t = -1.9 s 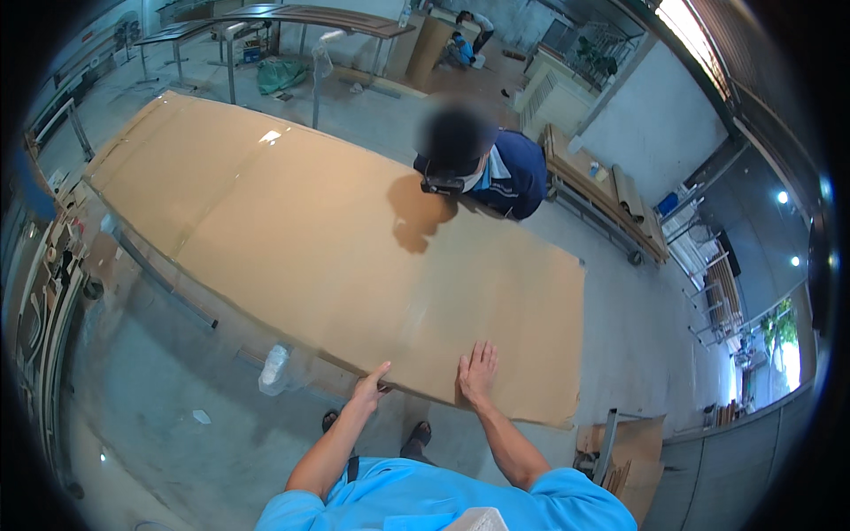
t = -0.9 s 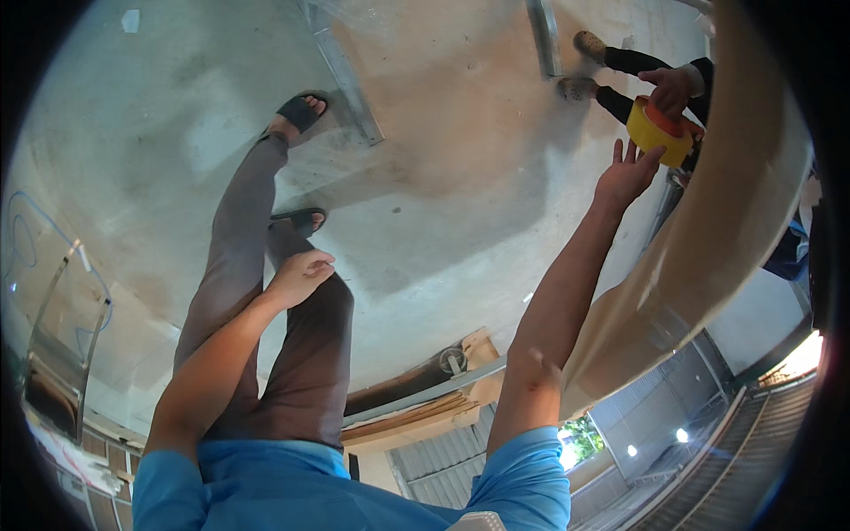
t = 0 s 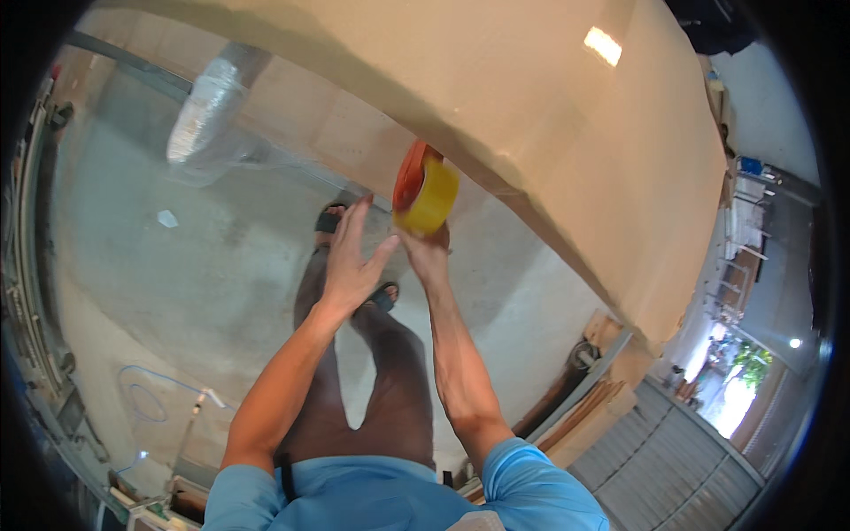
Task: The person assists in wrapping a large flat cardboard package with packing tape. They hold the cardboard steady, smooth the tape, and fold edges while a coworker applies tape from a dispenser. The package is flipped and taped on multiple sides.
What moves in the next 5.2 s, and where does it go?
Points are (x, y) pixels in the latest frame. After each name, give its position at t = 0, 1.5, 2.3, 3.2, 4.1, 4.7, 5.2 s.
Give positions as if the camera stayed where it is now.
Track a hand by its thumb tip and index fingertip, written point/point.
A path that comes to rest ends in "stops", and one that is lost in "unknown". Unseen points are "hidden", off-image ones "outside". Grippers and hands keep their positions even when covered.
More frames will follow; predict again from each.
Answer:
orange tape dispenser with yellow tape roll: (425, 190) (666, 50) outside stops
large flat cardboard package: (538, 106) (538, 106) (538, 106) (538, 106) (538, 106) (558, 80) (583, 85)
left hand: (389, 249)/(368, 212) (503, 69)/(512, 13) (504, 72)/(510, 15) (550, 74)/(550, 21) (568, 293)/(625, 248) (581, 287)/(626, 260) (590, 280)/(626, 259)
right hand: (395, 224)/(404, 208) (731, 25)/(680, 1) (725, 20)/(708, 40) (590, 183)/(623, 167) (571, 302)/(625, 291) (577, 269)/(571, 250) (608, 289)/(600, 268)

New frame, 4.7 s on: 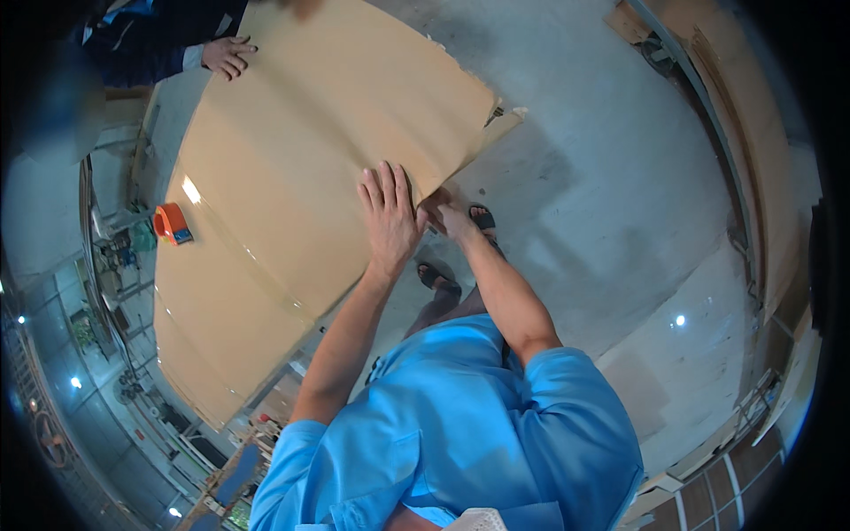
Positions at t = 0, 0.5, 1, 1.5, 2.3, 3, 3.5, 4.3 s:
large flat cardboard package: (292, 199) (292, 185) (290, 191) (288, 195) (286, 195) (267, 235) (259, 240) (240, 250)
left hand: (424, 208)/(397, 167) (421, 195)/(399, 160) (420, 193)/(403, 158) (431, 187)/(428, 150) (420, 182)/(424, 158) (324, 242)/(335, 226) (334, 260)/(321, 246) (303, 206)/(312, 217)
right hand: (420, 195)/(417, 180) (426, 183)/(429, 158) (443, 158)/(436, 159) (448, 144)/(445, 141) (456, 148)/(440, 144) (348, 218)/(327, 223) (394, 181)/(391, 188) (379, 212)/(393, 170)

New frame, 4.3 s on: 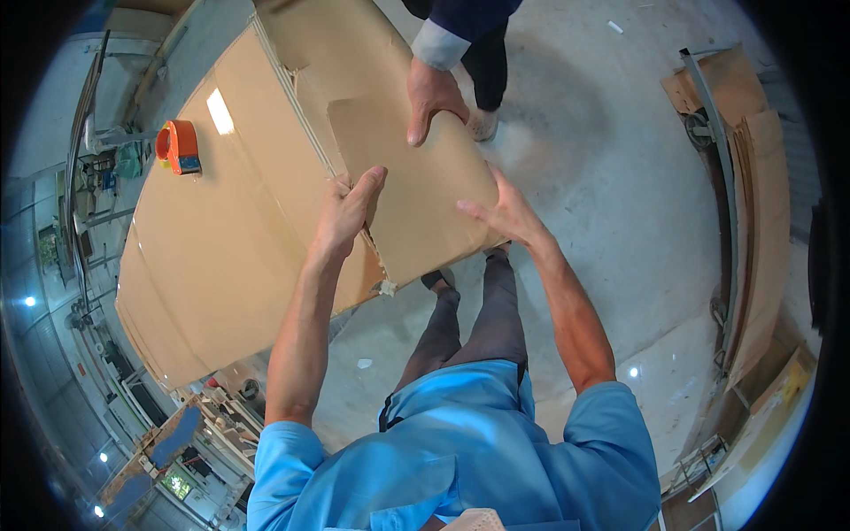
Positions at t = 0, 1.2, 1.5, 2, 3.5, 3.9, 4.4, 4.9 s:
large flat cardboard package: (272, 199) (270, 226) (268, 223) (269, 228) (281, 220) (277, 231) (282, 232) (255, 220)
left hand: (377, 168)/(379, 185) (315, 250)/(303, 238) (455, 253)/(442, 214) (461, 243)/(430, 203) (446, 284)/(422, 245) (475, 228)/(469, 222) (456, 223)/(461, 220) (427, 228)/(437, 226)
right hand: (462, 204)/(477, 162) (450, 198)/(486, 154) (448, 190)/(488, 146) (471, 209)/(481, 164) (462, 206)/(478, 163) (464, 205)/(478, 166) (463, 204)/(481, 169) (448, 206)/(472, 160)

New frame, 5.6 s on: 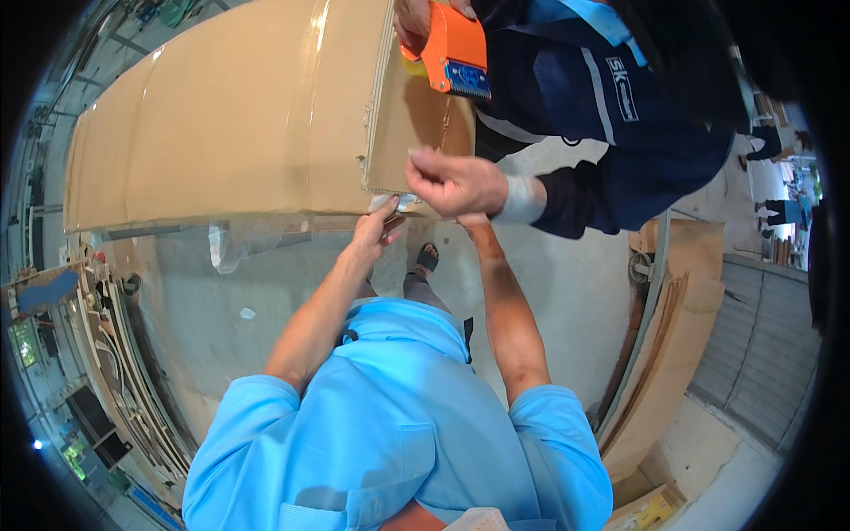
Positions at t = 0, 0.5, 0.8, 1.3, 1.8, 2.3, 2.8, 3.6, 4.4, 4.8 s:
large flat cardboard package: (266, 119) (244, 135) (240, 136) (217, 134) (240, 123) (265, 114) (267, 103) (273, 95) (280, 136) (245, 143)
left hand: (396, 199)/(396, 202) (375, 227)/(373, 221) (351, 212)/(359, 213) (356, 188)/(347, 173) (391, 197)/(399, 167) (382, 189)/(391, 158) (379, 191)/(388, 160) (376, 192)/(385, 161) (403, 180)/(410, 151) (413, 202)/(408, 171)
right hand: (433, 185)/(456, 170) (447, 170)/(434, 171) (452, 188)/(451, 182) (439, 189)/(454, 174) (444, 185)/(456, 176) (446, 190)/(455, 183) (445, 184)/(460, 182) (444, 184)/(459, 179) (470, 172)/(477, 169) (487, 157)/(484, 159)

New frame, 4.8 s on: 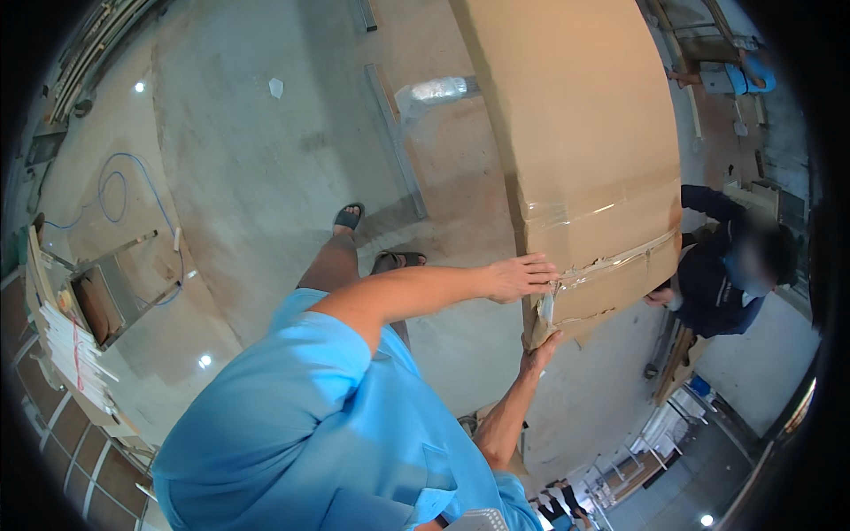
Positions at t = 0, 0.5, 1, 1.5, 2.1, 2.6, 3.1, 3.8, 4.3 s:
large flat cardboard package: (584, 146) (584, 106) (589, 102) (551, 103) (603, 219) stops
left hand: (523, 296)/(551, 289) (279, 203)/(281, 205) (261, 244)/(265, 243) (391, 252)/(398, 244) (339, 231)/(336, 230) (338, 281)/(334, 272) (314, 366)/(281, 334) (366, 351)/(348, 326) (529, 350)/(514, 328)
right hand: (562, 331)/(552, 320) (569, 331)/(556, 319) (564, 315)/(554, 301) (545, 321)/(529, 302) (426, 394)/(428, 388) (360, 372)/(366, 372) (377, 384)/(380, 382) (390, 382)/(393, 380) (475, 382)/(472, 382)

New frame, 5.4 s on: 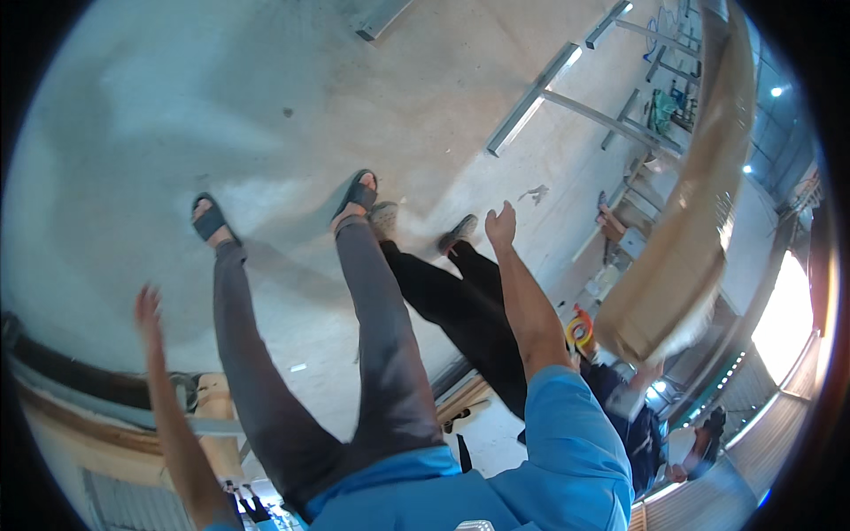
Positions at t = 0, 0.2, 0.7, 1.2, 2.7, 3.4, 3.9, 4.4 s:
small white paper scrap: hidden hidden (660, 169) (661, 169) (674, 177) (408, 154) (212, 277) (440, 469)
left hand: (145, 294)/(145, 285) (164, 372)/(164, 376) (185, 272)/(181, 276) (195, 259)/(190, 264) (190, 244)/(185, 248) (145, 218)/(149, 218) (204, 266)/(208, 269) (370, 487)/(354, 479)
right hand: (490, 213)/(506, 201) (536, 183)/(548, 179) (639, 185)/(648, 188) (653, 175)/(661, 175) (670, 183)/(668, 185) (410, 175)/(404, 187) (250, 318)/(260, 312) outside/(443, 476)

